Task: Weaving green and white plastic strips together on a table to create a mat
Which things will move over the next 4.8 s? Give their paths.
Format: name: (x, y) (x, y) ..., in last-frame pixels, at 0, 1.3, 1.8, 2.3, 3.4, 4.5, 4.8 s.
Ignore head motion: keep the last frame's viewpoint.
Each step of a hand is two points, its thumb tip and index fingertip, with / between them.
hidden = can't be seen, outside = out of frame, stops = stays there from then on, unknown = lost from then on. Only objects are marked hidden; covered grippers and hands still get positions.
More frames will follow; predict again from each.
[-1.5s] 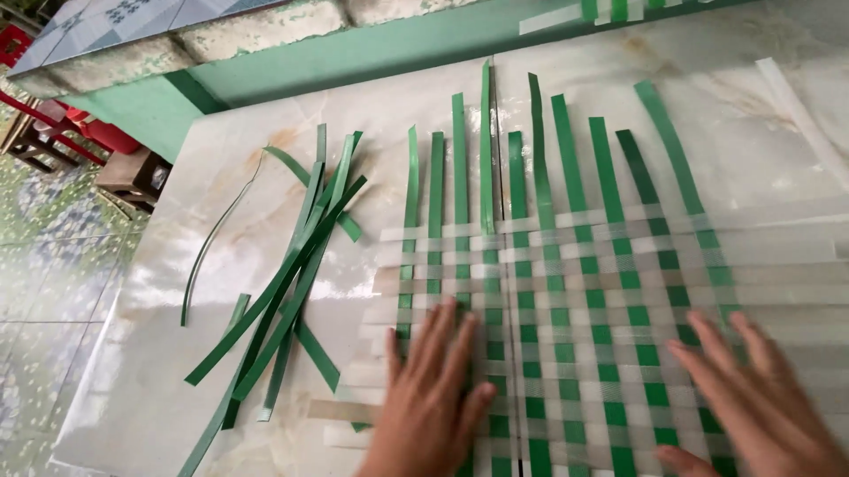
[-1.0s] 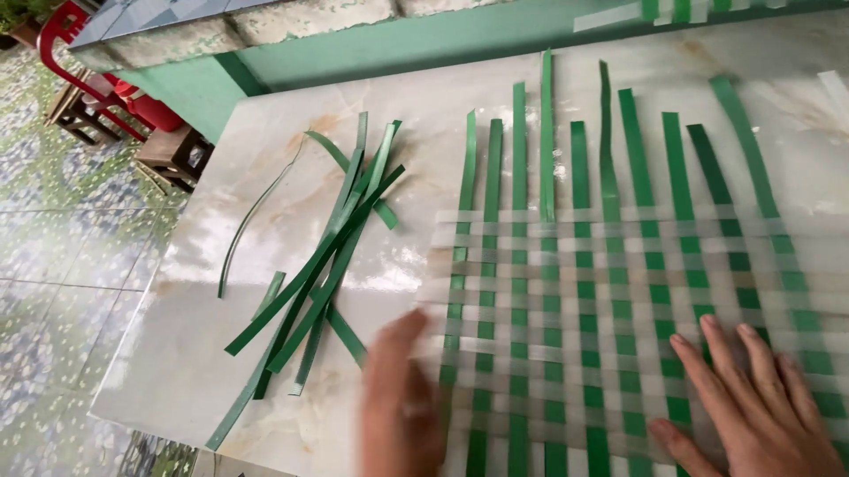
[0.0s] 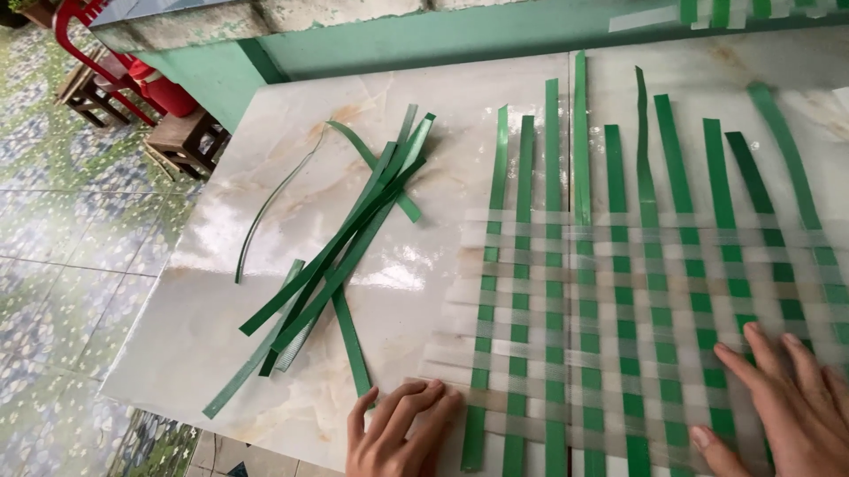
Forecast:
left hand: (454, 419)/(457, 392) (477, 432)/(455, 413) (469, 456)/(457, 409) (485, 432)/(452, 386) (457, 409)/(453, 390) (474, 443)/(456, 387) (483, 444)/(462, 395)
right hand: (691, 417)/(719, 345) (533, 435)/(547, 338) (533, 435)/(545, 338) (531, 430)/(545, 336) (516, 426)/(539, 337) stops

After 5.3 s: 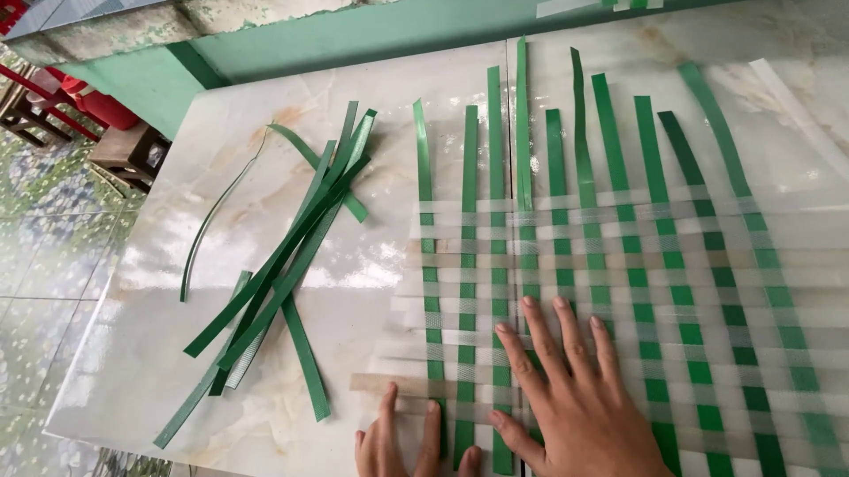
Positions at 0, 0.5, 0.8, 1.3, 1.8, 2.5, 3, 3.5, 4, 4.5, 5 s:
green plastic strip: (430, 276) (427, 274) (431, 276) (436, 276) (464, 243) stops
translucent white plastic strip: (624, 197) (624, 197) (624, 197) (624, 197) (624, 197) (648, 204) (642, 210) (648, 206) (660, 199) (634, 201) (623, 205)
short white plastic strip: (803, 119) (803, 119) (803, 119) (803, 119) (803, 119) (803, 119) (803, 119) (812, 126) (823, 134) (837, 134) (837, 134)
left hand: (475, 448)/(432, 407) (430, 425)/(396, 405) (428, 426)/(404, 399) (435, 422)/(412, 392) (465, 394)/(447, 364) (779, 328)/(706, 230) (769, 314)/(708, 231) (764, 315)/(707, 233) (777, 324)/(716, 237) stops
right hand: (486, 423)/(498, 325) (486, 426)/(497, 327) (486, 426)/(498, 327) (484, 424)/(498, 328) (489, 386)/(494, 321) outside outside unknown

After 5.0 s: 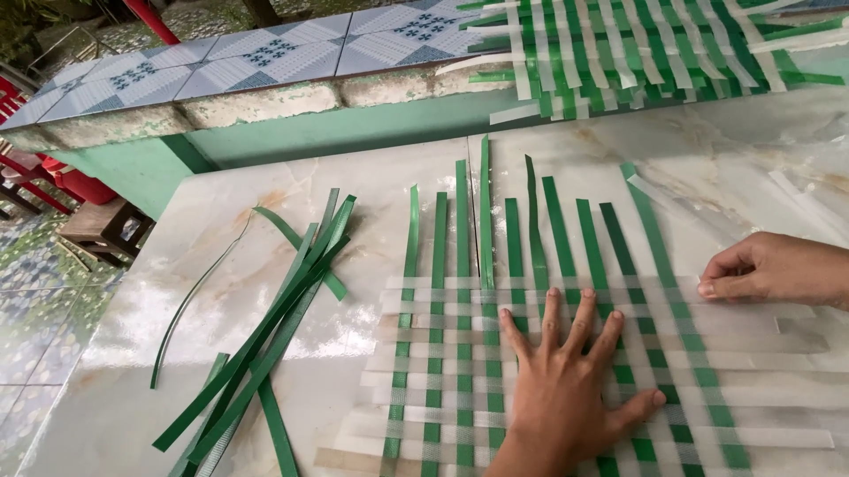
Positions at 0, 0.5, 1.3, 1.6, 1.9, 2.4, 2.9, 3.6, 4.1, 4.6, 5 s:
translucent white plastic strip: (547, 282) (540, 282) (580, 284) stops
right hand: (695, 291)/(708, 308) (675, 290)/(693, 307) (814, 297)/(813, 307) (789, 303)/(791, 314) (787, 301)/(781, 321) (769, 303)/(770, 322) (778, 298)/(770, 322) (802, 336)/(814, 352) (801, 347)/(802, 341) (802, 337)/(802, 354) (790, 335)/(791, 349)

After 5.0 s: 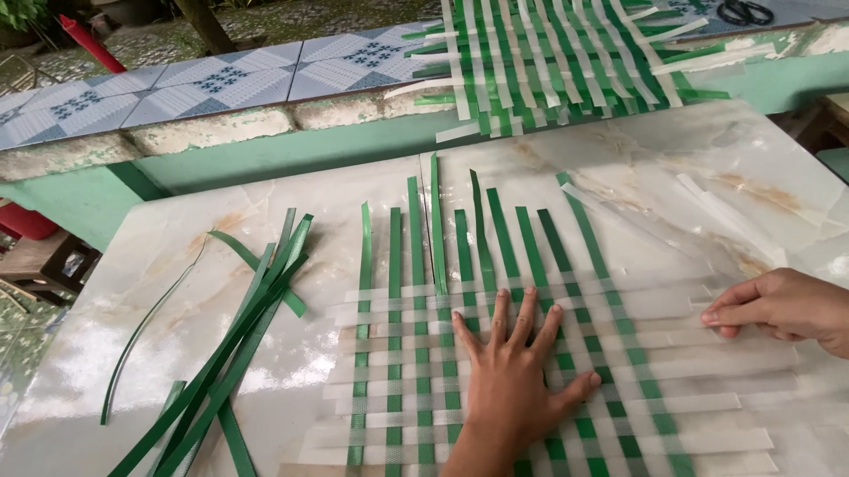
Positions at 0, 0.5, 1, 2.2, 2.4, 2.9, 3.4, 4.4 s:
translucent white plastic strip: (560, 358) (560, 358) (560, 358) (557, 357) (556, 356) (555, 357) (541, 356) (537, 358)
right hand: (701, 316)/(704, 329) (704, 319)/(703, 328) (692, 319)/(699, 329) (700, 323)/(717, 334) (709, 323)/(709, 336) (712, 325)/(729, 337) (695, 332)/(711, 354) (682, 333)/(720, 356)

